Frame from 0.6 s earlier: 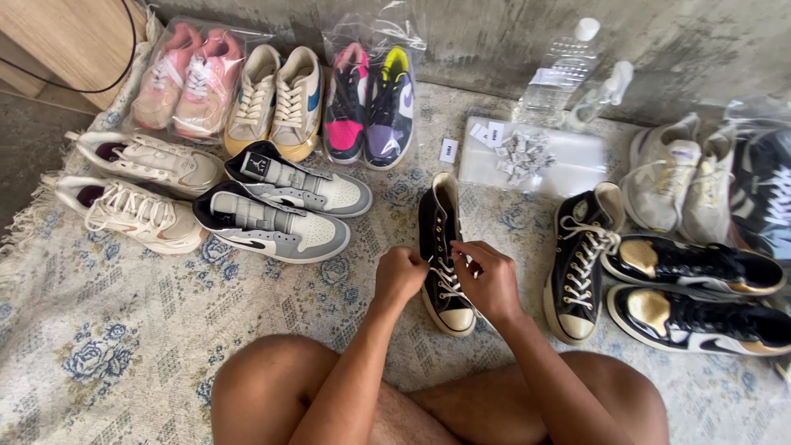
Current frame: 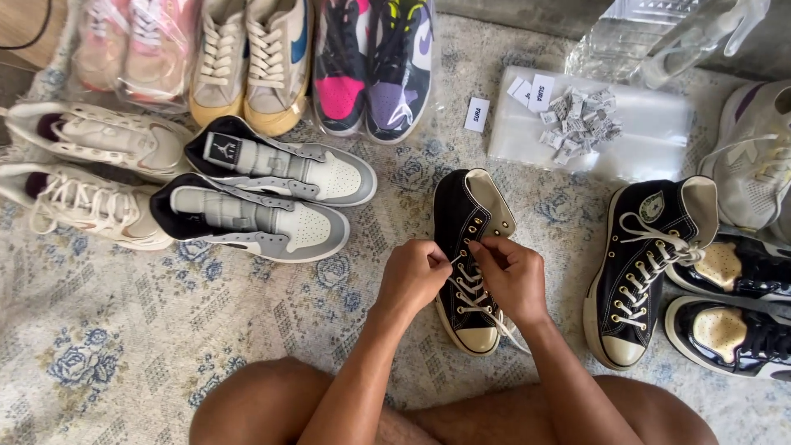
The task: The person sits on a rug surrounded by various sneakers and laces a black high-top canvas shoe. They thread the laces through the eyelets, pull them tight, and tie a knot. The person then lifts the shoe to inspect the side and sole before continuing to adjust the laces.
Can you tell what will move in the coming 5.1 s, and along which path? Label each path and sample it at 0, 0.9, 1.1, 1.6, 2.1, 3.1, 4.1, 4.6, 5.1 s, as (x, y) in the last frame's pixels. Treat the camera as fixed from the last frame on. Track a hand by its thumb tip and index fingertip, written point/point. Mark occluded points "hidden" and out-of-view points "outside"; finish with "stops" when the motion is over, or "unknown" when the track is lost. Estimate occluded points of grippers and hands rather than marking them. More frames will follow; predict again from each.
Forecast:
white shoelace: (471, 289) (468, 285) (468, 285) (449, 272) (427, 248) (457, 262) (468, 287) (470, 281) (484, 274)
left hand: (443, 269)/(445, 269) (449, 256)/(450, 253) (450, 255)/(452, 252) (425, 226)/(424, 217) (321, 185)/(320, 176) (388, 240)/(374, 220) (455, 265)/(457, 265) (451, 267)/(452, 265) (459, 265)/(454, 267)
right hand: (475, 244)/(474, 248) (475, 258)/(466, 246) (475, 256)/(466, 245) (478, 253)/(467, 247) (495, 247)/(482, 242) (538, 270)/(525, 262) (486, 266)/(474, 262) (493, 262)/(482, 257) (521, 271)/(506, 263)

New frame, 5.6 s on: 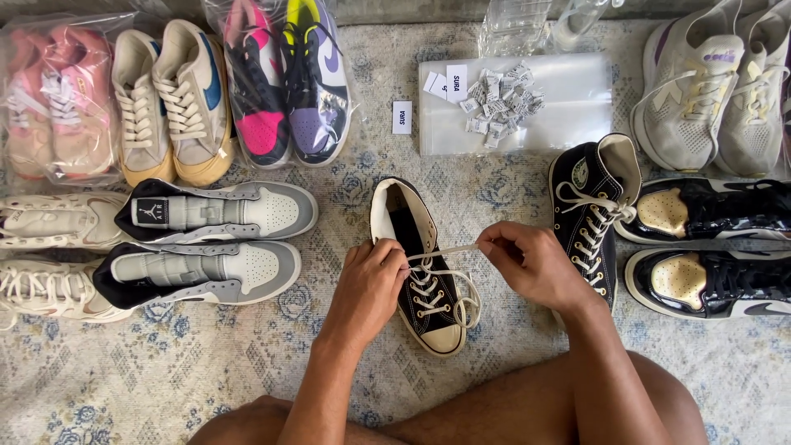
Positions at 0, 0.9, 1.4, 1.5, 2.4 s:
white shoelace: (439, 269) (438, 281) (447, 291) (447, 288) (443, 284)
right hand: (487, 247)/(480, 248) (500, 253)/(491, 259) (496, 292)/(488, 292) (491, 309)/(489, 296) (544, 292)/(519, 285)

